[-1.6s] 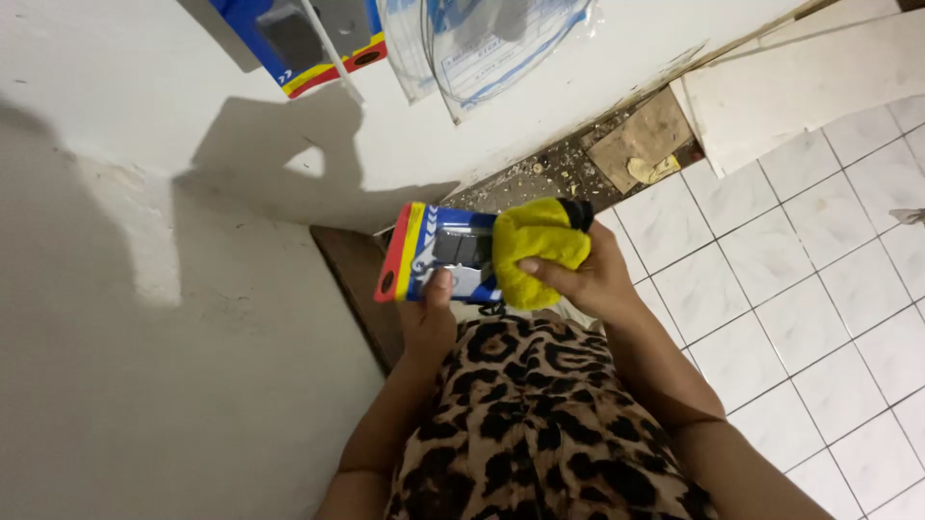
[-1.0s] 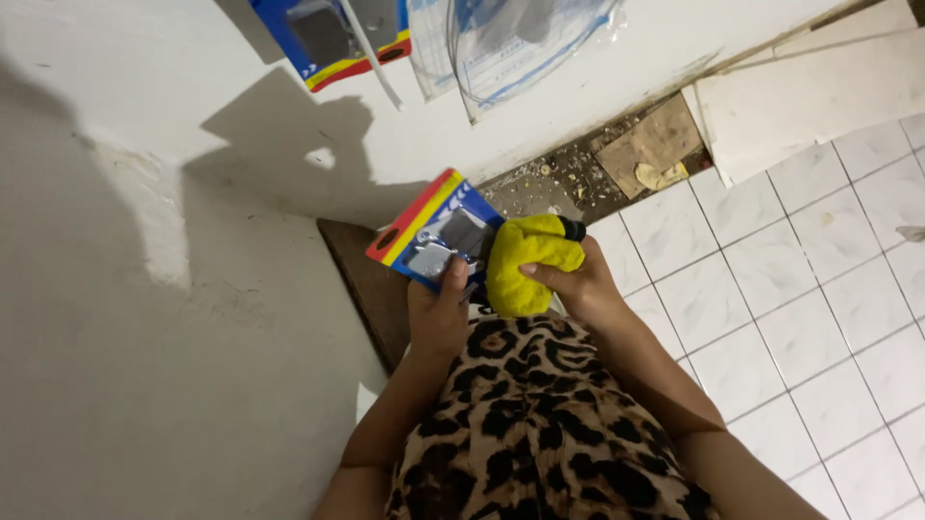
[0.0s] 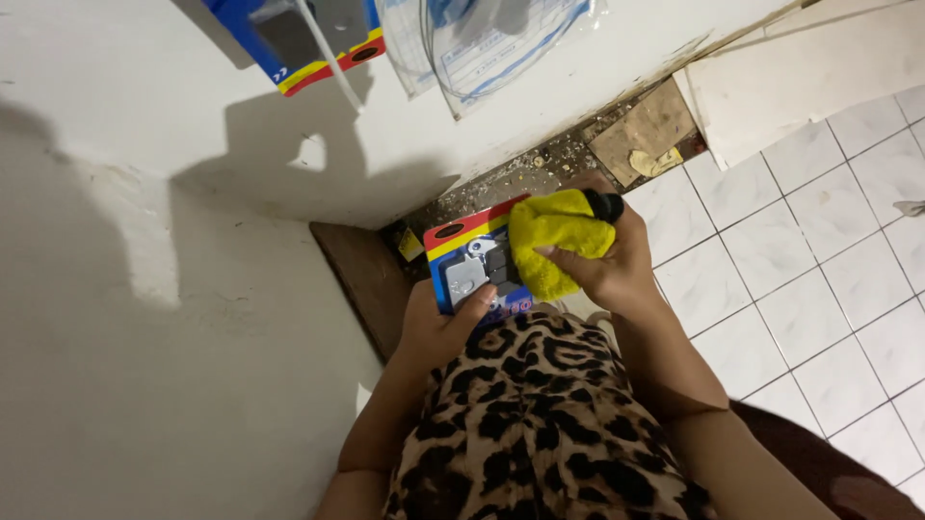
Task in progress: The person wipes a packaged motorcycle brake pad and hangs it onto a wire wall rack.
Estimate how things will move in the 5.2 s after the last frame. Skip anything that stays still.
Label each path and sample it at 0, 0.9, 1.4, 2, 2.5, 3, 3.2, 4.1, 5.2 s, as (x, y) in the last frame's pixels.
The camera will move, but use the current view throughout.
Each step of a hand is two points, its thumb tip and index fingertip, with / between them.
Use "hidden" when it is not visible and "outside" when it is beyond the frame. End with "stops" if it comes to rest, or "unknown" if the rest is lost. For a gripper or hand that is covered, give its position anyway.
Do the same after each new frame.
blue packaged brake pad: (487, 266) (510, 291) (503, 292) (500, 295) (508, 306) (503, 303) (516, 304) (531, 279) (487, 290)
yellow cleaning cloth: (558, 240) (556, 259) (564, 261) (585, 265) (576, 279) (586, 275) (635, 242) (616, 269) (585, 268)
left hand: (487, 292)/(486, 293) (513, 308)/(499, 316) (508, 310)/(490, 319) (499, 315)/(480, 325) (506, 322)/(490, 328) (499, 321)/(492, 323) (502, 321)/(504, 310) (399, 254)/(484, 261) (486, 314)/(483, 300)
right hand: (539, 251)/(547, 208) (554, 278)/(548, 224) (565, 283)/(555, 227) (585, 286)/(575, 236) (581, 298)/(562, 247) (591, 287)/(574, 250) (630, 254)/(627, 210) (622, 275)/(600, 239) (573, 273)/(580, 229)

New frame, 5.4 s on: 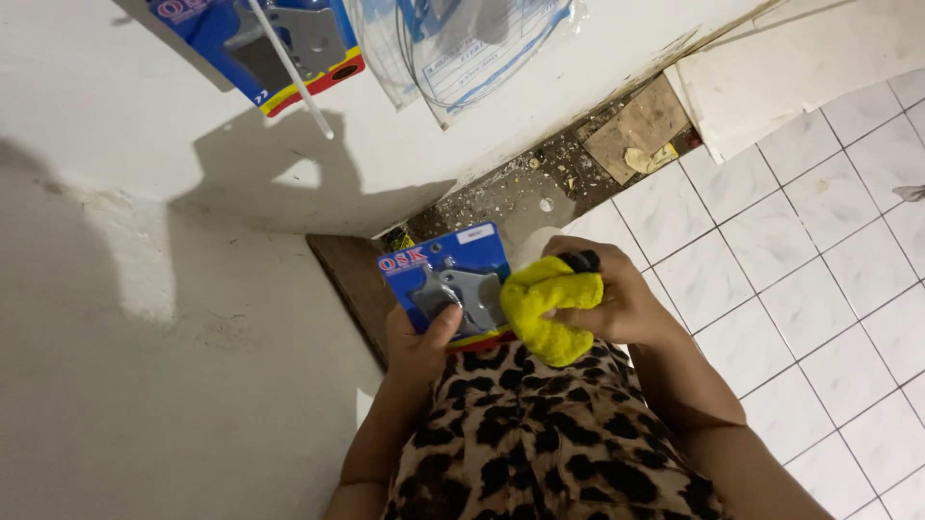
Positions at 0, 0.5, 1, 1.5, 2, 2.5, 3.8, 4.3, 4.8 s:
blue packaged brake pad: (452, 289) (443, 280) (453, 283) (437, 271) (486, 280) (511, 277) (523, 273) (522, 270) (514, 292)
yellow cleaning cloth: (551, 306) (544, 286) (546, 288) (540, 302) (591, 241) (581, 253) (589, 268) (590, 266) (561, 292)
left hand: (453, 309)/(456, 295) (450, 301)/(454, 297) (463, 303)/(465, 297) (441, 292)/(441, 288) (486, 297)/(486, 294) (515, 294)/(511, 297) (527, 300)/(520, 292) (525, 299)/(519, 292) (537, 308)/(522, 291)
right hand: (548, 313)/(544, 270) (545, 297)/(549, 256) (540, 299)/(554, 260) (547, 317)/(536, 269) (583, 257)/(584, 210) (582, 274)/(584, 221) (602, 284)/(586, 237) (592, 287)/(582, 237) (568, 303)/(562, 256)

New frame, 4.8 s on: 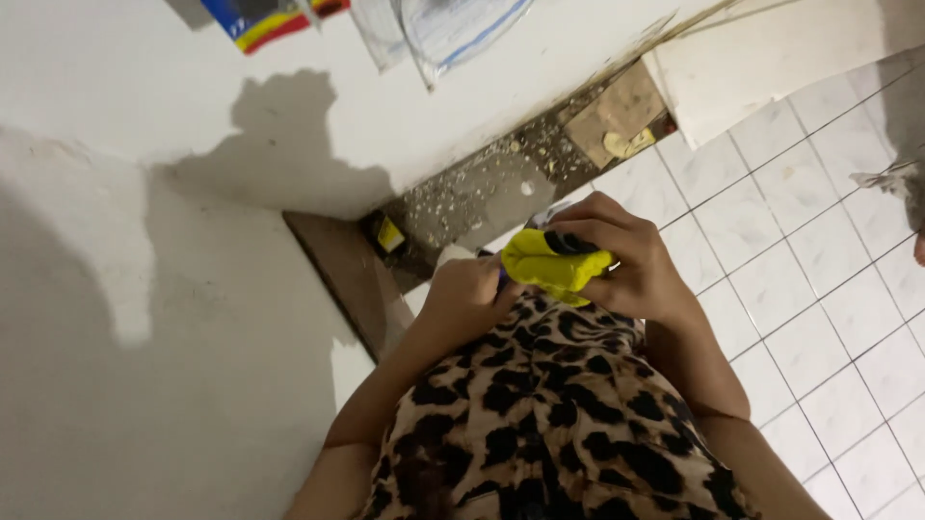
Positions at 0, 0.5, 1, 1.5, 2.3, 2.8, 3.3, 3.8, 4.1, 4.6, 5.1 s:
blue packaged brake pad: (502, 269) (504, 248) (498, 252) (516, 254) (501, 260) (500, 256) (505, 250) (514, 255) (517, 251) (511, 251) (506, 244)
yellow cleaning cloth: (552, 263) (551, 255) (557, 223) (632, 188) (585, 268) (554, 297) (551, 275) (565, 269) (558, 295) (561, 261) (541, 269)
left hand: (526, 284)/(510, 268) (517, 281)/(504, 269) (511, 271)/(503, 269) (515, 281)/(510, 283) (475, 283)/(480, 302) (475, 276)/(477, 301) (484, 281)/(491, 296) (492, 293)/(495, 304) (491, 289)/(497, 298) (489, 287)/(492, 300) (492, 284)/(494, 293)
right hand: (560, 274)/(553, 225) (556, 274)/(562, 226) (554, 237)/(571, 194) (625, 202)/(639, 159) (578, 285)/(583, 234) (553, 309)/(551, 259) (548, 301)/(549, 252) (563, 293)/(560, 247) (563, 317)/(548, 266) (558, 291)/(551, 242) (537, 292)/(532, 250)

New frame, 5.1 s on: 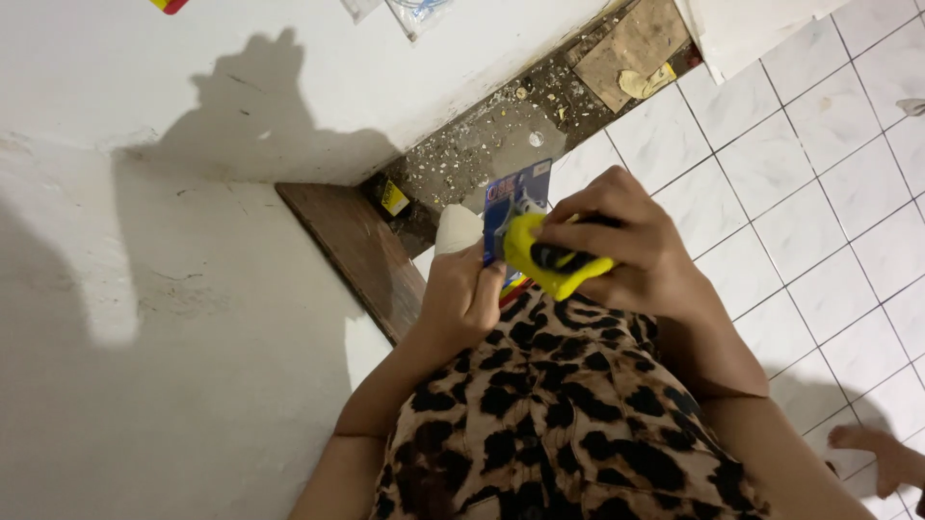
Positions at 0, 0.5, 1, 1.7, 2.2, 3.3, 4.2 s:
blue packaged brake pad: (513, 225) (512, 224) (512, 222) (488, 222) (498, 211) (466, 197) (445, 203)
yellow cleaning cloth: (551, 256) (548, 259) (555, 241) (539, 272) (565, 241) (541, 258) (545, 227)
left hand: (497, 269)/(499, 278) (492, 261)/(499, 267) (498, 260)/(506, 250) (474, 260)/(483, 268) (495, 264)/(501, 272) (479, 258)/(477, 251) (467, 259)/(461, 244)
right hand: (545, 280)/(541, 235) (550, 278)/(534, 248) (550, 266)/(537, 225) (551, 293)/(525, 252) (564, 269)/(555, 220) (543, 271)/(552, 219) (553, 250)/(555, 192)

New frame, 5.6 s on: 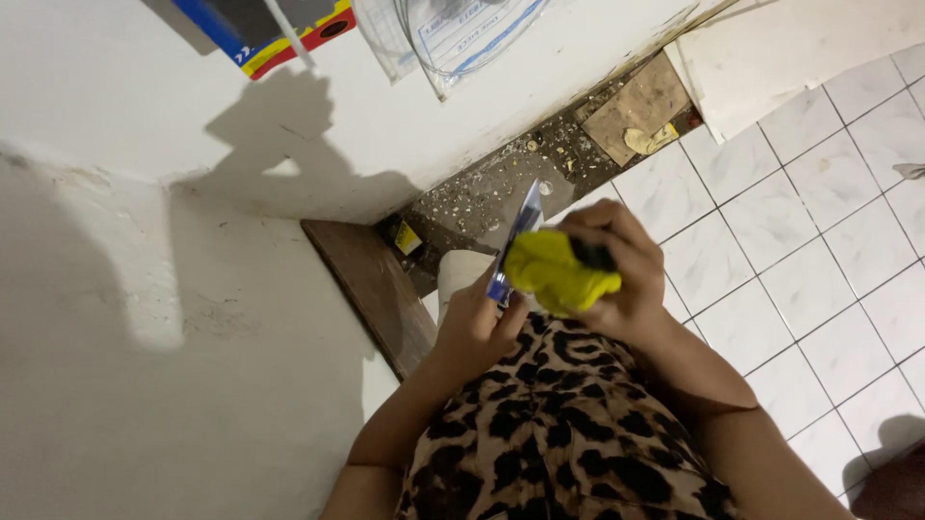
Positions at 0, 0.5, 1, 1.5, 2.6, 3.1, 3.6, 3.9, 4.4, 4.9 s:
blue packaged brake pad: (515, 243) (517, 245) (520, 239) (520, 227) (535, 255) (530, 274) (524, 273) (516, 269) (502, 264) (512, 257)
yellow cleaning cloth: (561, 270) (563, 280) (558, 268) (546, 276) (601, 237) (590, 258) (590, 264) (613, 273) (609, 301) (596, 271)
left hand: (522, 299)/(517, 247) (522, 295)/(516, 245) (533, 293)/(526, 271) (523, 288)/(517, 270) (535, 289)/(537, 274) (534, 303)/(533, 298) (526, 304)/(525, 298) (518, 298)/(519, 288) (503, 295)/(502, 286) (518, 291)/(518, 278)
right hand: (550, 298)/(555, 238) (562, 305)/(567, 249) (549, 286)/(557, 233) (543, 292)/(547, 247) (592, 248)/(607, 201) (576, 274)/(586, 223) (583, 288)/(582, 230) (614, 297)/(601, 241) (611, 325)/(595, 267) (600, 299)/(593, 244)

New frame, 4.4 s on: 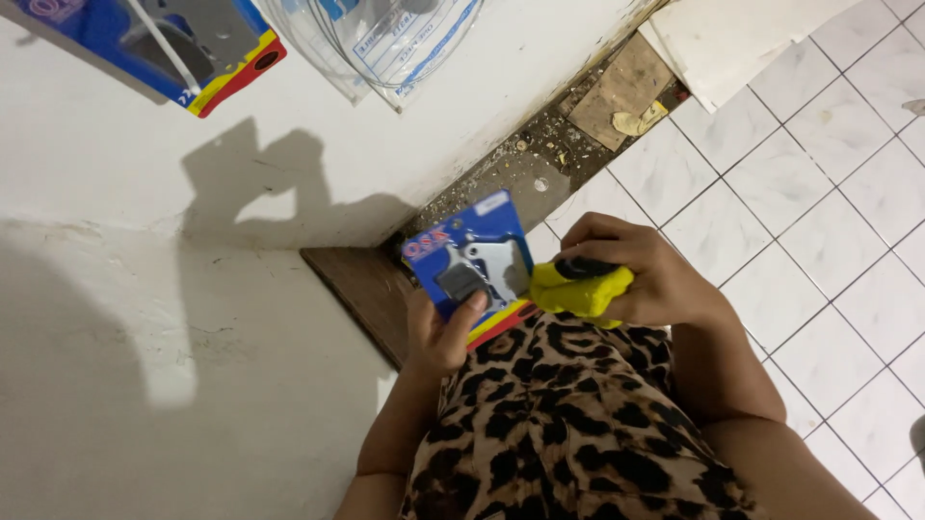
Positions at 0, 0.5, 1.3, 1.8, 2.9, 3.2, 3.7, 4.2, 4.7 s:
blue packaged brake pad: (473, 269) (480, 260) (483, 268) (491, 278) (440, 268) (439, 272) (422, 275) (444, 277) (453, 269)
yellow cleaning cloth: (580, 290) (565, 262) (532, 241) (544, 248) (489, 343) (487, 333) (483, 343) (490, 339) (496, 336)
left hand: (478, 299)/(476, 290) (491, 293)/(488, 280) (473, 290)/(488, 297) (493, 322)/(495, 280) (411, 309)/(489, 292) (407, 326)/(456, 265) (448, 294)/(421, 262) (446, 285)/(440, 257) (477, 298)/(440, 250)
right hand: (584, 314)/(561, 258) (573, 290)/(558, 236) (532, 273)/(532, 222) (550, 273)/(542, 218) (482, 361)/(471, 309) (479, 358)/(471, 302) (484, 366)/(471, 317) (484, 357)/(471, 319) (488, 344)/(485, 316)

